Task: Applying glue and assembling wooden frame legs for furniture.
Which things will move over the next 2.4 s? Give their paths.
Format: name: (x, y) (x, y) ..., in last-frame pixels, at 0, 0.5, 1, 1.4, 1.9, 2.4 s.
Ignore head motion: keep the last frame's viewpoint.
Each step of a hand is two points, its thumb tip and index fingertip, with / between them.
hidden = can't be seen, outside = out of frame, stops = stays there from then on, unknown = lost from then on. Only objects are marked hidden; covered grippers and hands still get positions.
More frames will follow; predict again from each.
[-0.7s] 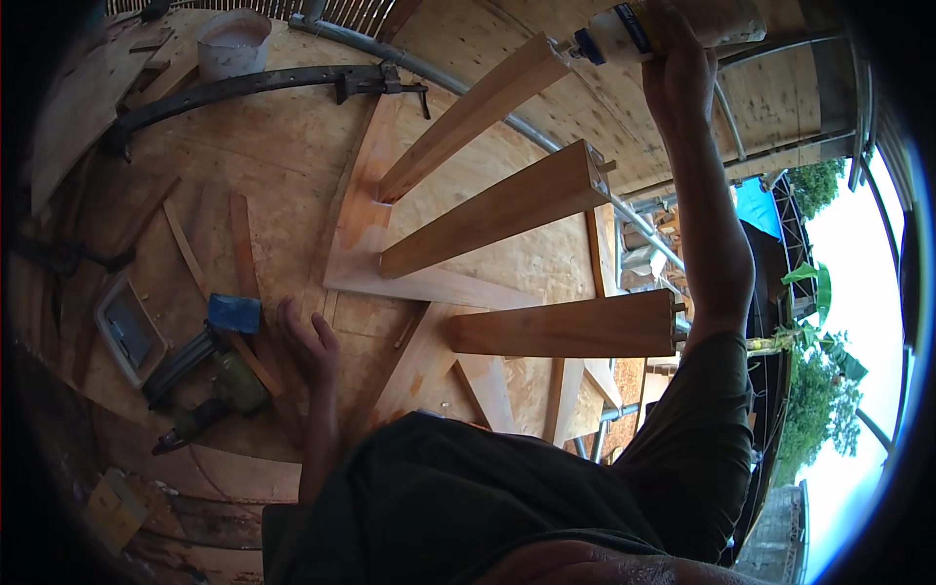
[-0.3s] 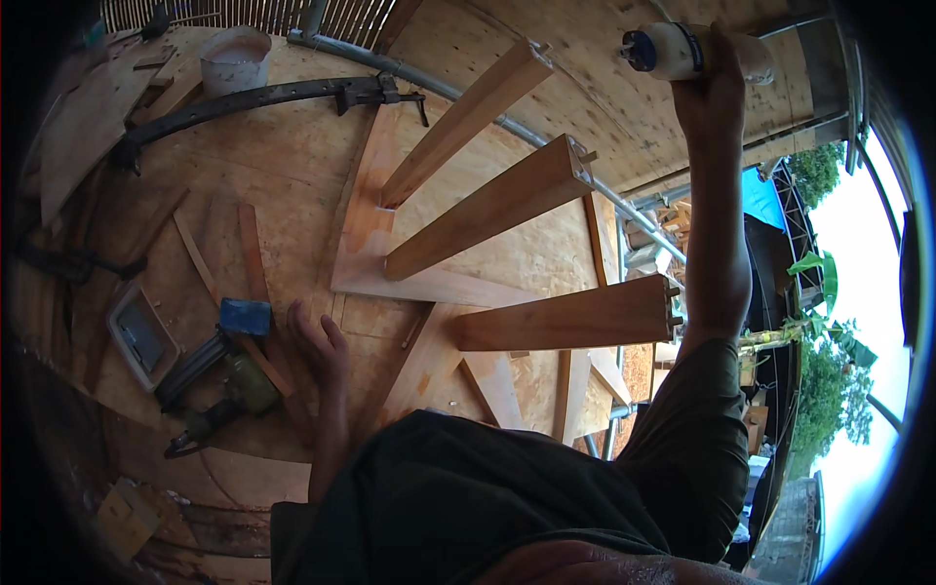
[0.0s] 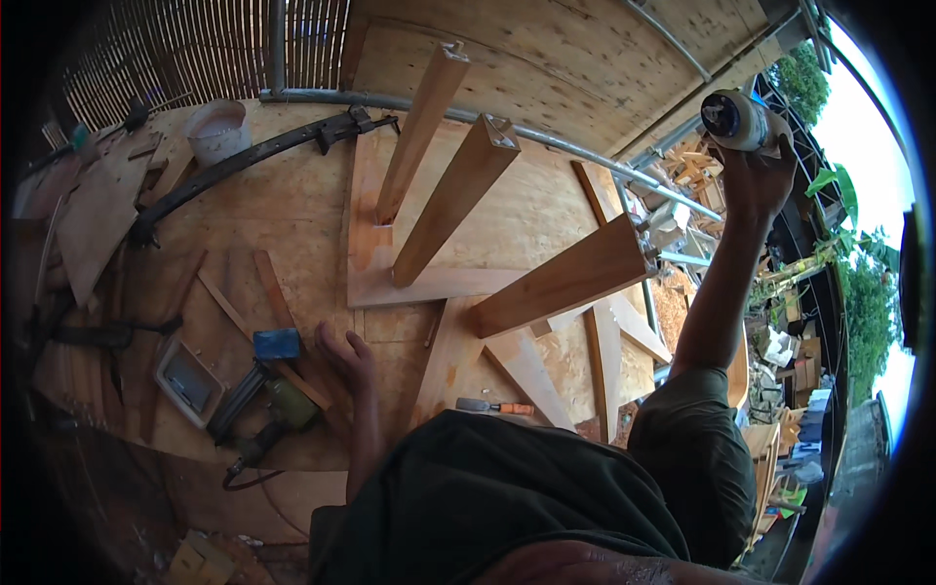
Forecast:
white glue bottle with blue cap: (743, 121) (616, 356) (504, 383) (349, 359) (325, 341) (395, 370)
left hand: (346, 334)/(324, 324) (388, 341)/(357, 314) (532, 397)/(504, 347) (372, 352)/(324, 340) (349, 334)/(293, 319) (423, 374)/(373, 350)
right hand: (781, 136)/(750, 108) (637, 357)/(618, 342) (524, 358)/(496, 378) (596, 344)/(583, 330) (580, 395)/(604, 381) (597, 411)/(609, 401)

